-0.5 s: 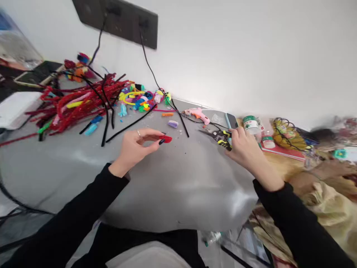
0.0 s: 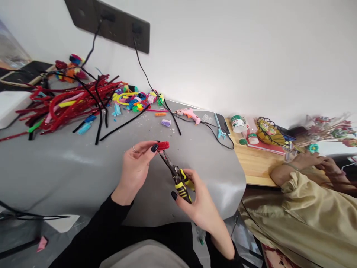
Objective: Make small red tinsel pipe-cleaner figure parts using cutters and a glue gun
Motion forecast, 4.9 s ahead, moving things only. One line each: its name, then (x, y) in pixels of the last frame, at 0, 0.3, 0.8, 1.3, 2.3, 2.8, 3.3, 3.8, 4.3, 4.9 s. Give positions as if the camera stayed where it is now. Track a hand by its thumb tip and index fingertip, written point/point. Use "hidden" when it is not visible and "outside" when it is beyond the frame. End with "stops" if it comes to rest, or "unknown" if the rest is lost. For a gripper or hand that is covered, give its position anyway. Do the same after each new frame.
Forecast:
yellow and black cutters: (178, 177) (179, 176) (180, 172) (180, 170) (169, 158) (158, 150) (161, 132) (156, 130) (157, 131) (179, 134)
small folded red tinsel pipe-cleaner piece: (163, 146) (167, 147) (171, 146) (173, 144) (158, 137) (141, 129) (147, 111) (141, 109) (141, 111) (175, 109)
left hand: (159, 145)/(156, 144) (164, 147)/(160, 145) (169, 147)/(163, 145) (169, 144)/(165, 143) (183, 173)/(181, 162) (173, 156)/(170, 150) (174, 137)/(170, 131) (179, 140)/(173, 137) (178, 146)/(175, 140) (184, 153)/(179, 130)
right hand: (179, 196)/(178, 175) (176, 192)/(175, 174) (172, 184)/(175, 172) (172, 182)/(176, 174) (165, 176)/(178, 165) (162, 177)/(173, 163) (164, 158)/(170, 152) (163, 155)/(164, 142) (164, 156)/(167, 144) (172, 149)/(176, 145)

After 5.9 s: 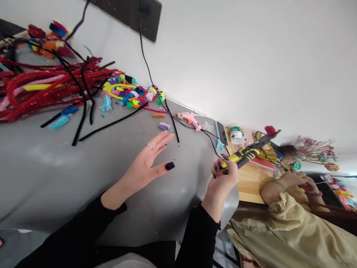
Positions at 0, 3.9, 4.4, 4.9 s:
yellow and black cutters: (248, 153) (46, 65) (125, 89) (163, 129)
small folded red tinsel pipe-cleaner piece: (270, 131) outside (107, 38) (164, 95)
left hand: (175, 162)/(170, 130) (113, 103)/(109, 99) (151, 122)/(147, 118) unknown
right hand: (221, 159)/(223, 159) (227, 145)/(225, 145) stops

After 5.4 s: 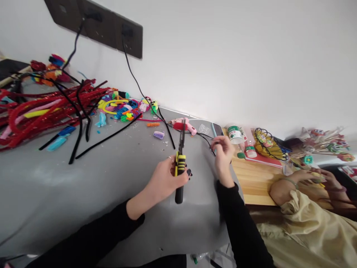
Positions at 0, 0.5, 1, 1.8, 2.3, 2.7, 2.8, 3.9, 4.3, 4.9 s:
yellow and black cutters: (181, 159) (163, 109) (167, 121) (167, 126) (193, 119) (200, 125) (202, 125) (183, 111) (181, 108) (179, 106)
small folded red tinsel pipe-cleaner piece: (181, 127) (149, 74) (151, 100) (150, 101) (164, 119) (161, 121) (161, 122) (161, 120) (163, 122) (166, 124)
left hand: (189, 173)/(182, 166) (179, 120)/(172, 117) (179, 123)/(174, 121) (149, 99)/(145, 103) (164, 118)/(163, 119) (163, 121)/(163, 122) stops
right hand: (216, 143)/(214, 142) (164, 136)/(169, 115) (172, 138)/(170, 119) (172, 140)/(172, 120) (194, 130)/(201, 115) (204, 132)/(206, 121) (204, 131)/(205, 123) (188, 113)/(186, 110) (190, 103)/(193, 102) (167, 126)/(164, 126)

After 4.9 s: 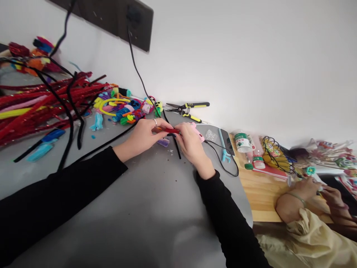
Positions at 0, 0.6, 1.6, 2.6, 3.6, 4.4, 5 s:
pink hot glue gun: (195, 131) (195, 131) (195, 131) (191, 120) (185, 126) stops
left hand: (170, 131)/(171, 130) (168, 130)/(168, 134) (172, 127)/(169, 132) (161, 133)/(158, 130) (159, 139)/(158, 137) stops
right hand: (174, 134)/(170, 132) (174, 134)/(169, 136) (176, 132)/(171, 127) (193, 129)/(199, 124) (188, 133)/(192, 128) stops

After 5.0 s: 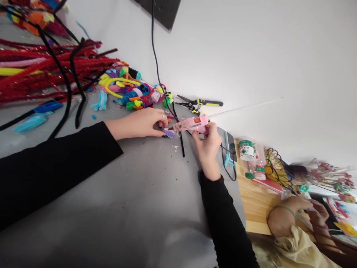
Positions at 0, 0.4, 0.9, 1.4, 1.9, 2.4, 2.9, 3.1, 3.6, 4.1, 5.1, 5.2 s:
pink hot glue gun: (192, 124) (193, 124) (194, 124) (195, 125) (196, 125) (202, 124) (190, 126) (189, 126) (189, 127) (191, 128) (194, 130) (194, 131)
left hand: (164, 132)/(164, 130) (164, 132)/(163, 131) (165, 132)/(163, 130) (165, 132)/(162, 130) (165, 132)/(163, 130) (165, 132)/(162, 130) (163, 132)/(163, 129) (163, 133)/(163, 129) (162, 105)/(158, 117) (158, 100)/(157, 115) stops
right hand: (197, 132)/(201, 130) (198, 132)/(202, 129) (200, 133)/(203, 129) (201, 133)/(204, 130) (202, 133)/(205, 131) (204, 131)/(209, 130) (197, 132)/(199, 130) (197, 132)/(199, 130) (197, 133)/(198, 130) (199, 134)/(200, 131) (203, 135)/(202, 133) (203, 135)/(202, 133)

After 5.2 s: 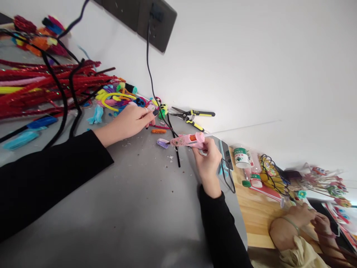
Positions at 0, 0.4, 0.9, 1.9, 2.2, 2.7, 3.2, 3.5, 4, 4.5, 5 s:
small folded red tinsel pipe-cleaner piece: hidden hidden hidden hidden hidden (150, 118) (163, 127) (179, 131) (171, 137) (165, 139) (163, 142)
pink hot glue gun: (189, 141) (190, 142) (190, 142) (194, 144) (207, 135) (200, 134) (199, 140) (199, 140) (199, 140) (199, 140) hidden
left hand: (153, 114)/(150, 127) (153, 114)/(149, 126) (153, 115)/(146, 126) (153, 116)/(145, 124) (150, 118)/(154, 118) (150, 123)/(161, 120) (163, 133)/(180, 111) (168, 137)/(180, 114) (154, 144)/(161, 137) (157, 143)/(161, 142) (157, 144)/(161, 141)
right hand: (197, 145)/(196, 143) (198, 146)/(198, 145) (199, 146)/(198, 145) (202, 148)/(202, 147) (204, 141)/(210, 141) (197, 142)/(201, 140) (175, 132)/(173, 129) (178, 134)/(177, 128) (175, 140)/(169, 138) (172, 139)/(161, 138) (181, 138)/(178, 133)

